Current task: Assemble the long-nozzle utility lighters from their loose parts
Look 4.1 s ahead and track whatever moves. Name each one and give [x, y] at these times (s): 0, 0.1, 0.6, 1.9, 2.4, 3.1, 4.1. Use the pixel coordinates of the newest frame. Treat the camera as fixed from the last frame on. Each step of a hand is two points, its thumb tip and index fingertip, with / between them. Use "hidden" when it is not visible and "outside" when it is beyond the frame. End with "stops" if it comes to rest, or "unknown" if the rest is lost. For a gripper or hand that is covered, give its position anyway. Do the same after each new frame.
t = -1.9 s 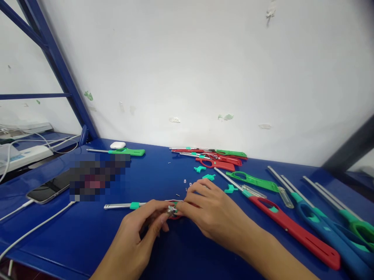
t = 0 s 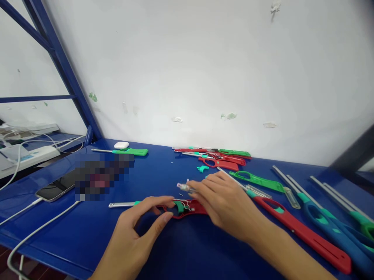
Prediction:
red lighter body with metal nozzle: [183, 208] [183, 209] [185, 208] [199, 207] [192, 206] [189, 208] [190, 208]
clear fuel tank: [188, 188] [193, 182] [196, 188] [205, 194] [201, 198] [198, 197] [198, 197]
small white valve lever: [181, 186] [187, 179] [190, 186] [198, 193] [195, 196] [192, 196] [192, 197]
left hand: [168, 211]/[172, 201] [170, 211]/[176, 206] [173, 207]/[182, 202] [190, 195]/[189, 203] [185, 194]/[190, 195] [184, 197]/[190, 202] [183, 199]/[189, 203]
right hand: [193, 193]/[188, 190] [197, 186]/[194, 184] [203, 191]/[196, 190] [215, 194]/[214, 199] [212, 195]/[205, 202] [208, 192]/[199, 200] [210, 194]/[200, 202]

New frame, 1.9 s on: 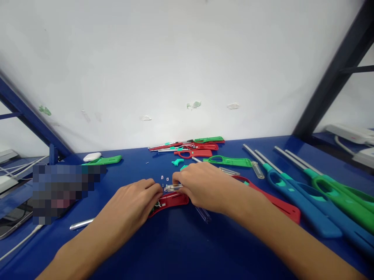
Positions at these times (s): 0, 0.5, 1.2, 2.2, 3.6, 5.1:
red lighter body with metal nozzle: [162, 203] [157, 205] [157, 207] [158, 207] [157, 207] [157, 210]
clear fuel tank: [175, 187] [173, 193] [168, 192] stops
small white valve lever: [168, 188] [166, 193] [162, 194] stops
left hand: [159, 193]/[161, 201] [154, 193]/[162, 192] [154, 196]/[161, 199] stops
right hand: [184, 185]/[184, 190] [182, 187]/[176, 195] [176, 185]/[170, 195] [179, 186]/[171, 197] [178, 185]/[168, 195] [180, 184]/[168, 195]

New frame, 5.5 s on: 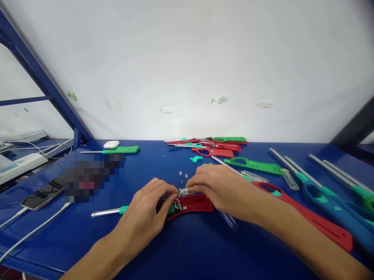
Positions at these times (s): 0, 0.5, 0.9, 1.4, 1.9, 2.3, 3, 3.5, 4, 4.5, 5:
clear fuel tank: [189, 191] [190, 191] [191, 197] [190, 200] [191, 201] [190, 202] [189, 203] [186, 202] [194, 200] stops
small white valve lever: [182, 191] [183, 192] [184, 197] [183, 199] stops
left hand: [173, 193]/[179, 197] [174, 193]/[180, 193] [166, 209]/[178, 202] [170, 219]/[177, 204] [172, 218]/[181, 199] [172, 218]/[184, 206] [170, 218]/[184, 209] [171, 217]/[185, 205] [172, 218]/[175, 205] stops
right hand: [200, 183]/[187, 193] [198, 184]/[189, 194] [192, 195]/[192, 201] [201, 196]/[192, 203] [216, 197]/[191, 205] [214, 197]/[190, 206] [206, 200]/[193, 208] [205, 202]/[196, 213] [207, 172]/[204, 175] [209, 170]/[207, 171] [225, 156]/[218, 151]

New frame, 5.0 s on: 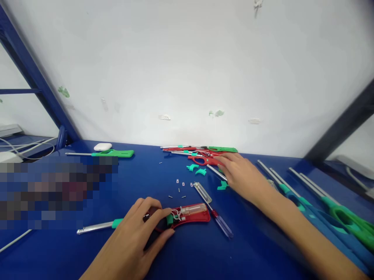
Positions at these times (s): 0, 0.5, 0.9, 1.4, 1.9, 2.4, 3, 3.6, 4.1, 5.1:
red casing cover half: [206, 160] [208, 160] [209, 163] [209, 162] [207, 168] [205, 169] [204, 173] [214, 148] [225, 152] [188, 198]
left hand: [169, 227]/[175, 213] [168, 227]/[174, 211] [168, 225]/[175, 210] [169, 225]/[174, 210] [168, 227]/[174, 213] [169, 225]/[174, 211] [170, 225]/[174, 210] [171, 225]/[175, 211] [169, 226]/[173, 211] [155, 209]/[155, 203]
right hand: [221, 166]/[214, 161] [218, 165]/[212, 160] [216, 167]/[215, 162] [215, 168]/[217, 163] [211, 170]/[212, 168] [212, 172]/[211, 168] [216, 173]/[217, 173] [222, 151]/[220, 151] [217, 150]/[223, 165] [189, 205]/[196, 195]

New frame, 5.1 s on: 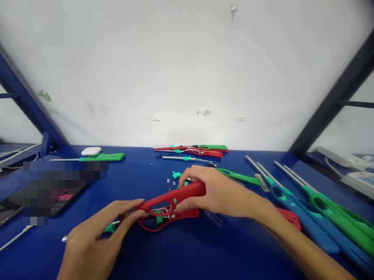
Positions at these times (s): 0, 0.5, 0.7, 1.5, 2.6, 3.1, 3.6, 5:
red lighter body with metal nozzle: [163, 219] [160, 221] [154, 220] [156, 220] [155, 221] [153, 212] [150, 212] [152, 221]
red casing cover half: [174, 197] [167, 202] [165, 214] [167, 213] [166, 216] [164, 206] [161, 207] [162, 216]
left hand: [143, 210]/[143, 204] [132, 213]/[141, 201] [133, 214]/[140, 210] [136, 216]/[142, 215] [133, 217]/[143, 217] [131, 216]/[132, 207] [127, 217]/[134, 207] [136, 219]/[142, 218]
right hand: [176, 204]/[183, 193] [175, 209]/[174, 191] [169, 221]/[177, 209] [171, 220]/[174, 205] [173, 222]/[176, 210] [170, 214]/[171, 207] [166, 216]/[166, 207] [163, 225]/[164, 220]

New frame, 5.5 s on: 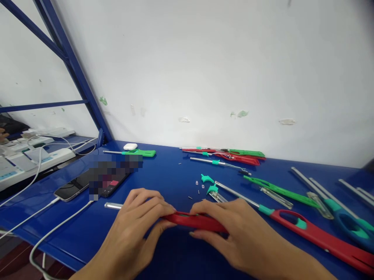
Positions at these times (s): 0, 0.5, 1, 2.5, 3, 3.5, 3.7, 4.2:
red lighter body with metal nozzle: [187, 222] [190, 204] [187, 217] [213, 178] [210, 181] [212, 177] [210, 174] [215, 174]
red casing cover half: [197, 219] [203, 206] [200, 218] [221, 184] [218, 188] [220, 185] [219, 182] [223, 183]
left hand: [167, 213]/[176, 216] [154, 196]/[159, 191] [164, 210]/[173, 206] [151, 193]/[163, 179] [154, 196]/[167, 188] [155, 197]/[169, 194] stops
right hand: [196, 230]/[189, 217] [201, 215]/[191, 199] [199, 228]/[187, 208] [212, 180]/[209, 166] [208, 186]/[206, 166] [211, 188]/[209, 163] [213, 189]/[211, 161] [217, 190]/[214, 158]

